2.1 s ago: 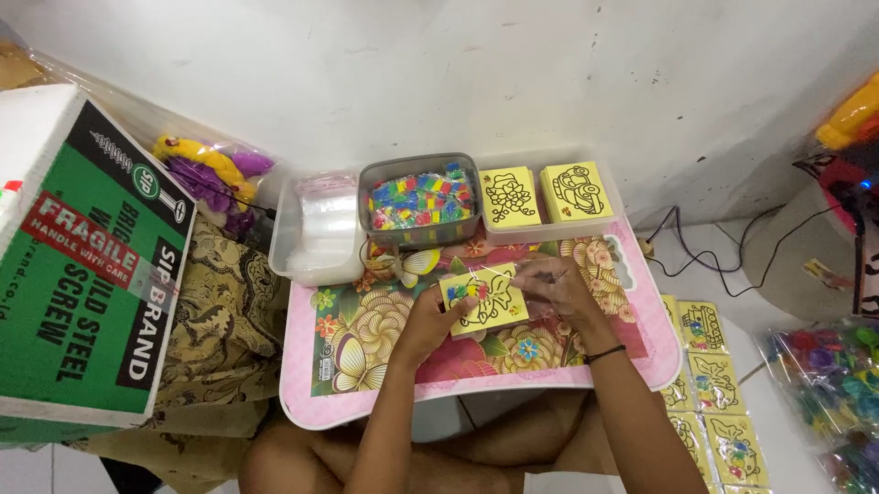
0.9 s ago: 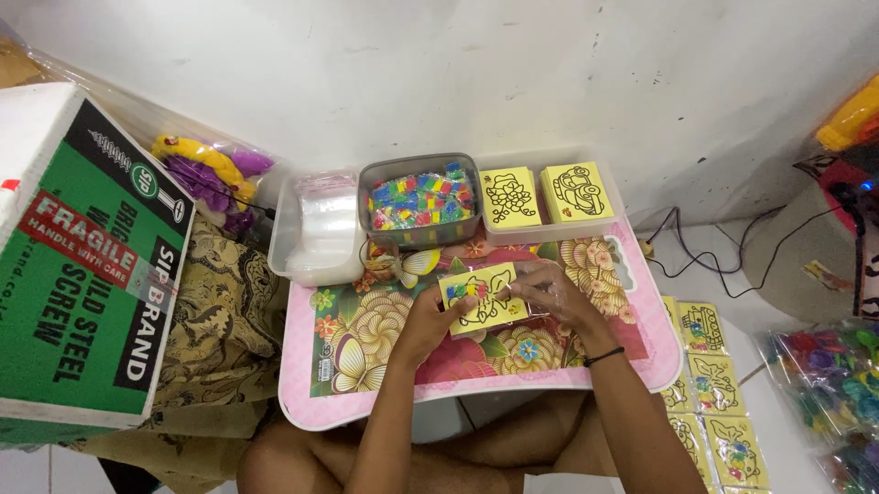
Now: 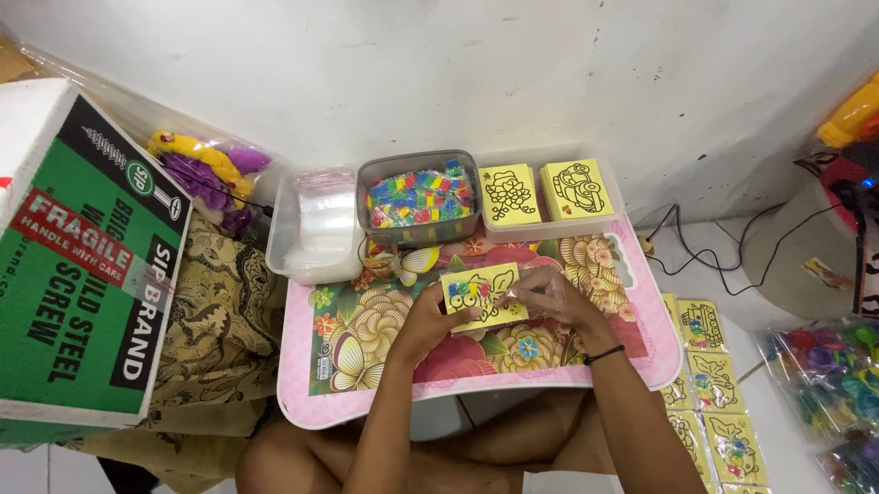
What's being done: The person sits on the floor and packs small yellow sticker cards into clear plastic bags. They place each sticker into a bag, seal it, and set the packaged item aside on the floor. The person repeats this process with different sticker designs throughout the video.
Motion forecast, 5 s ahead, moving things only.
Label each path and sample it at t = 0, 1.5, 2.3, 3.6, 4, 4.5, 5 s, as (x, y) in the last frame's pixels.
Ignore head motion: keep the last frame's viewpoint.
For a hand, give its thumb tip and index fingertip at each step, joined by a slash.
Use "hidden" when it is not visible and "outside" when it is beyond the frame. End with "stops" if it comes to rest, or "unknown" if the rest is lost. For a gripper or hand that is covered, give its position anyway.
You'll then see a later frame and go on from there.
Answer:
yellow fish picture card with colorful packets: (485, 296) (481, 289) (470, 275) (496, 296) stops
clear plastic bag: (530, 290) (520, 278) (504, 265) (495, 282) stops
left hand: (479, 314)/(473, 292) (472, 305)/(469, 285) (468, 294)/(460, 278) (473, 303)/(471, 280) (471, 301)/(468, 281) (465, 293)/(465, 280) (461, 287)/(454, 266)
right hand: (511, 296)/(507, 311) (563, 245)/(535, 249) (568, 239)/(569, 230) (512, 285)/(499, 264) (506, 284)/(496, 252) (519, 276)/(518, 230) (512, 281)/(508, 234)

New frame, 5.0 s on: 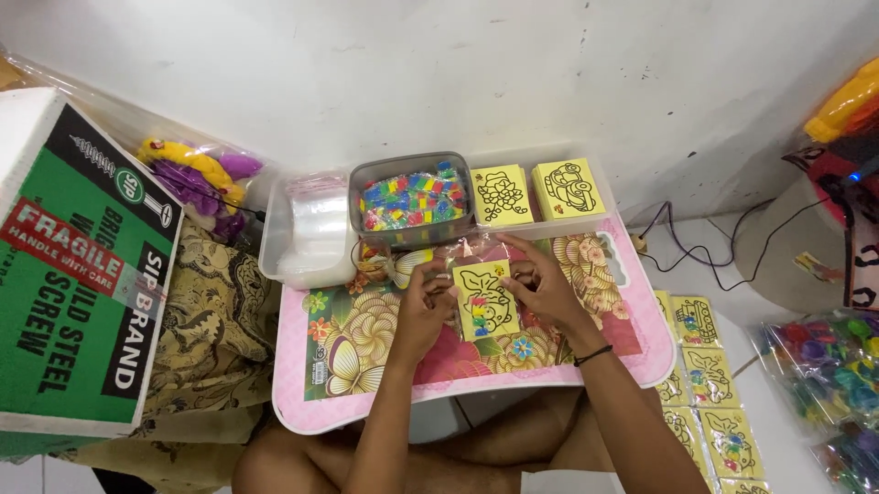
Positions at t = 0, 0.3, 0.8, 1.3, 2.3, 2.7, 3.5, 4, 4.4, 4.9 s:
left hand: (453, 287)/(446, 266) (448, 287)/(449, 262) (443, 279)/(448, 273) (437, 273)/(450, 275) (471, 299)/(474, 290) (474, 295)/(471, 280) (471, 295)/(458, 262) (472, 295)/(455, 261) (474, 292)/(453, 261) (474, 293)/(440, 262)
right hand: (503, 280)/(499, 233) (500, 283)/(488, 246) (503, 283)/(495, 268) (501, 277)/(501, 284) (501, 276)/(511, 270) (478, 298)/(482, 291) (479, 306)/(466, 275) (481, 304)/(475, 271) (487, 291)/(492, 262) (494, 287)/(513, 260)

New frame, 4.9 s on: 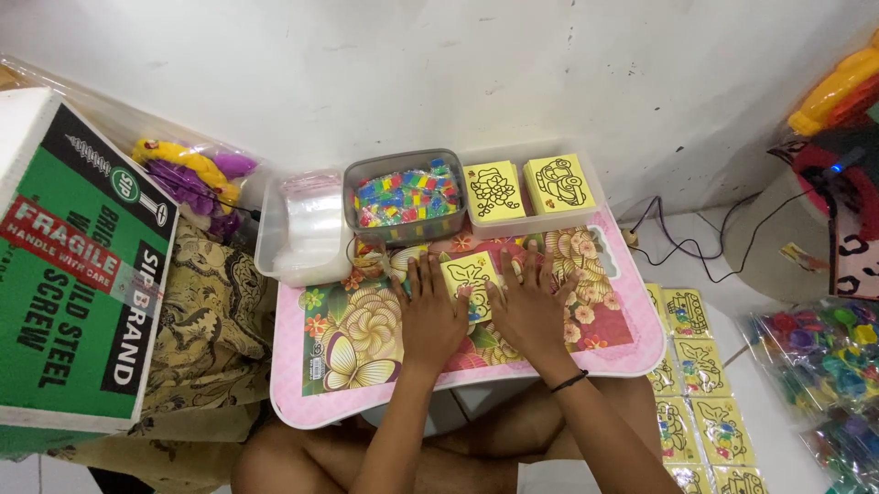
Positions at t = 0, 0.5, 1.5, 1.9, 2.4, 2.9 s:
yellow fish picture card with colorful packets: (472, 288) (470, 291) (481, 297) (490, 289) (622, 298) (827, 377)
clear plastic bag: (472, 288) (470, 291) (481, 297) (490, 289) (622, 298) (827, 377)
left hand: (468, 288)/(434, 257) (467, 293)/(440, 263) (442, 290)/(430, 261) (442, 290)/(433, 262) (454, 297)/(448, 273) (461, 292)/(452, 269)
right hand: (488, 282)/(506, 255) (486, 287)/(504, 255) (498, 292)/(505, 291) (507, 287)/(511, 281) (647, 297)/(651, 290) (846, 389)/outside

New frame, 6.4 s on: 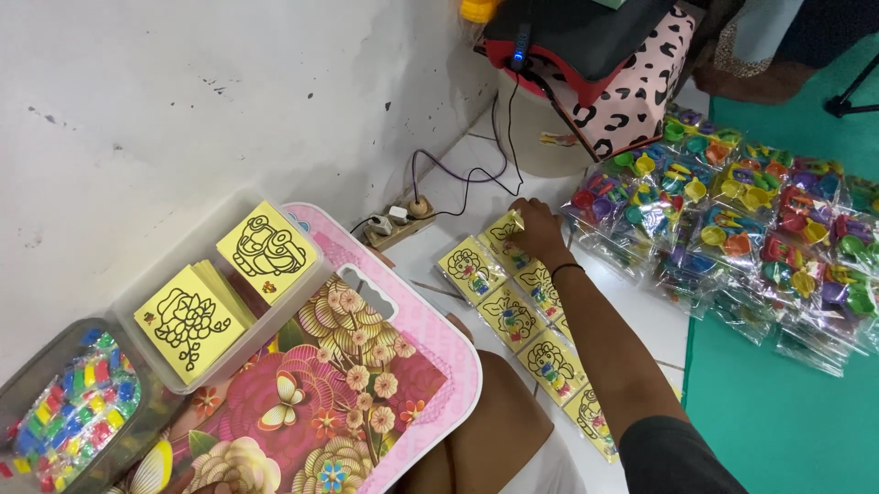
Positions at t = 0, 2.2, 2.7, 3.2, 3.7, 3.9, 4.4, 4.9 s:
yellow fish picture card with colorful packets: (511, 236) (510, 238) (512, 239) (499, 272) (431, 353) (363, 433) stops
clear plastic bag: (511, 236) (510, 238) (512, 239) (499, 272) (431, 353) (363, 433) stops
right hand: (510, 236)/(511, 212) (507, 248)/(508, 228) (509, 246)/(510, 230) (512, 266)/(512, 245) (408, 300)/(399, 273) (341, 361)/(324, 334) (204, 493)/(185, 472) (238, 439)/(231, 432)

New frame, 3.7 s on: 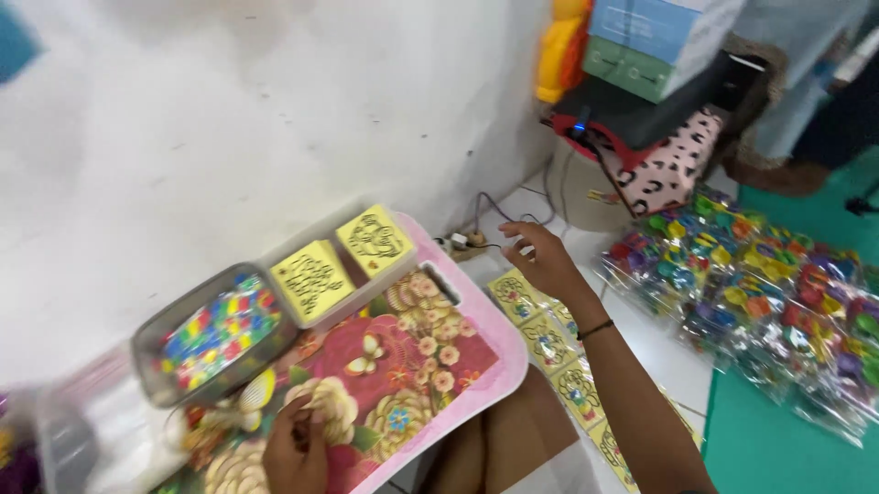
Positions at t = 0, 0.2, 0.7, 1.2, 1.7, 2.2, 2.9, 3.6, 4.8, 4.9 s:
yellow fish picture card with colorful packets: (544, 286) (515, 317) stops
clear plastic bag: (544, 286) (515, 317) stops
clear plastic bag: hidden hidden hidden hidden hidden (193, 342) (141, 372) (362, 331) (377, 282) (378, 278)
left hand: (319, 420)/(311, 403) (335, 415)/(328, 395) (319, 410)/(309, 383) (295, 407)/(281, 392) (204, 382)/(206, 365) (184, 371)/(197, 369) (134, 356)/(113, 360) (384, 386)/(391, 372) (335, 366)/(337, 366) (309, 359)/(334, 380)
right hand: (506, 254)/(501, 230) (454, 289)/(440, 265) (322, 382)/(308, 363) (348, 348)/(341, 341) (362, 329)/(361, 325) (368, 317)/(364, 309) (361, 310)/(359, 304) (373, 329)/(363, 316) (403, 256)/(403, 252) (406, 250)/(407, 248)

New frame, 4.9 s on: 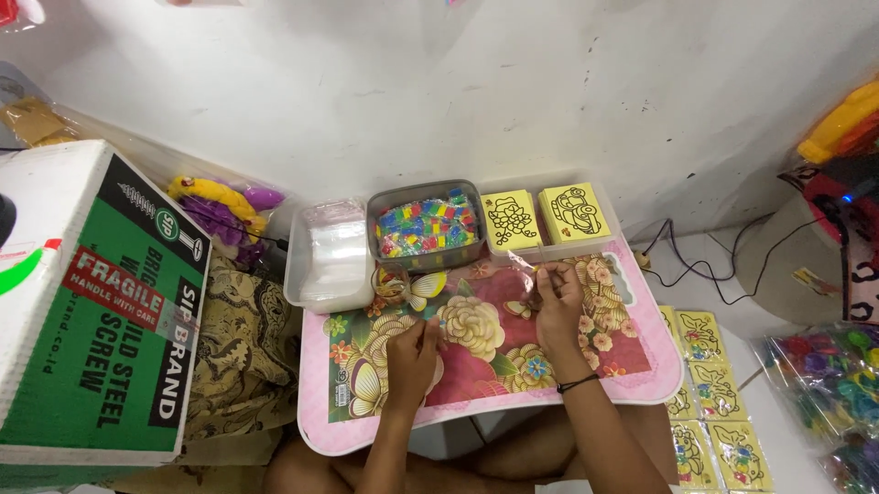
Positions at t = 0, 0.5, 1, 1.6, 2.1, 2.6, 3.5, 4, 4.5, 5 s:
clear plastic bag: (503, 283) (497, 286) (490, 289) (493, 290) (489, 301) (489, 294) (489, 299) (491, 299) (487, 297) (484, 289)
left hand: (434, 318)/(443, 347) (480, 308)/(465, 282) (459, 297)/(462, 299) (454, 294)/(457, 300) (453, 299)/(458, 302) (440, 293)/(456, 309) (455, 299)/(454, 322) (451, 295)/(456, 315) (444, 294)/(456, 306) (439, 290)/(452, 303)
right hand: (544, 270)/(545, 269) (544, 270)/(545, 271) (535, 273)/(530, 280) (535, 274)/(530, 284) (521, 279)/(505, 296) (531, 272)/(507, 295) (535, 270)/(501, 286) (545, 271)/(516, 276) (566, 269)/(540, 288) (525, 232)/(544, 226)

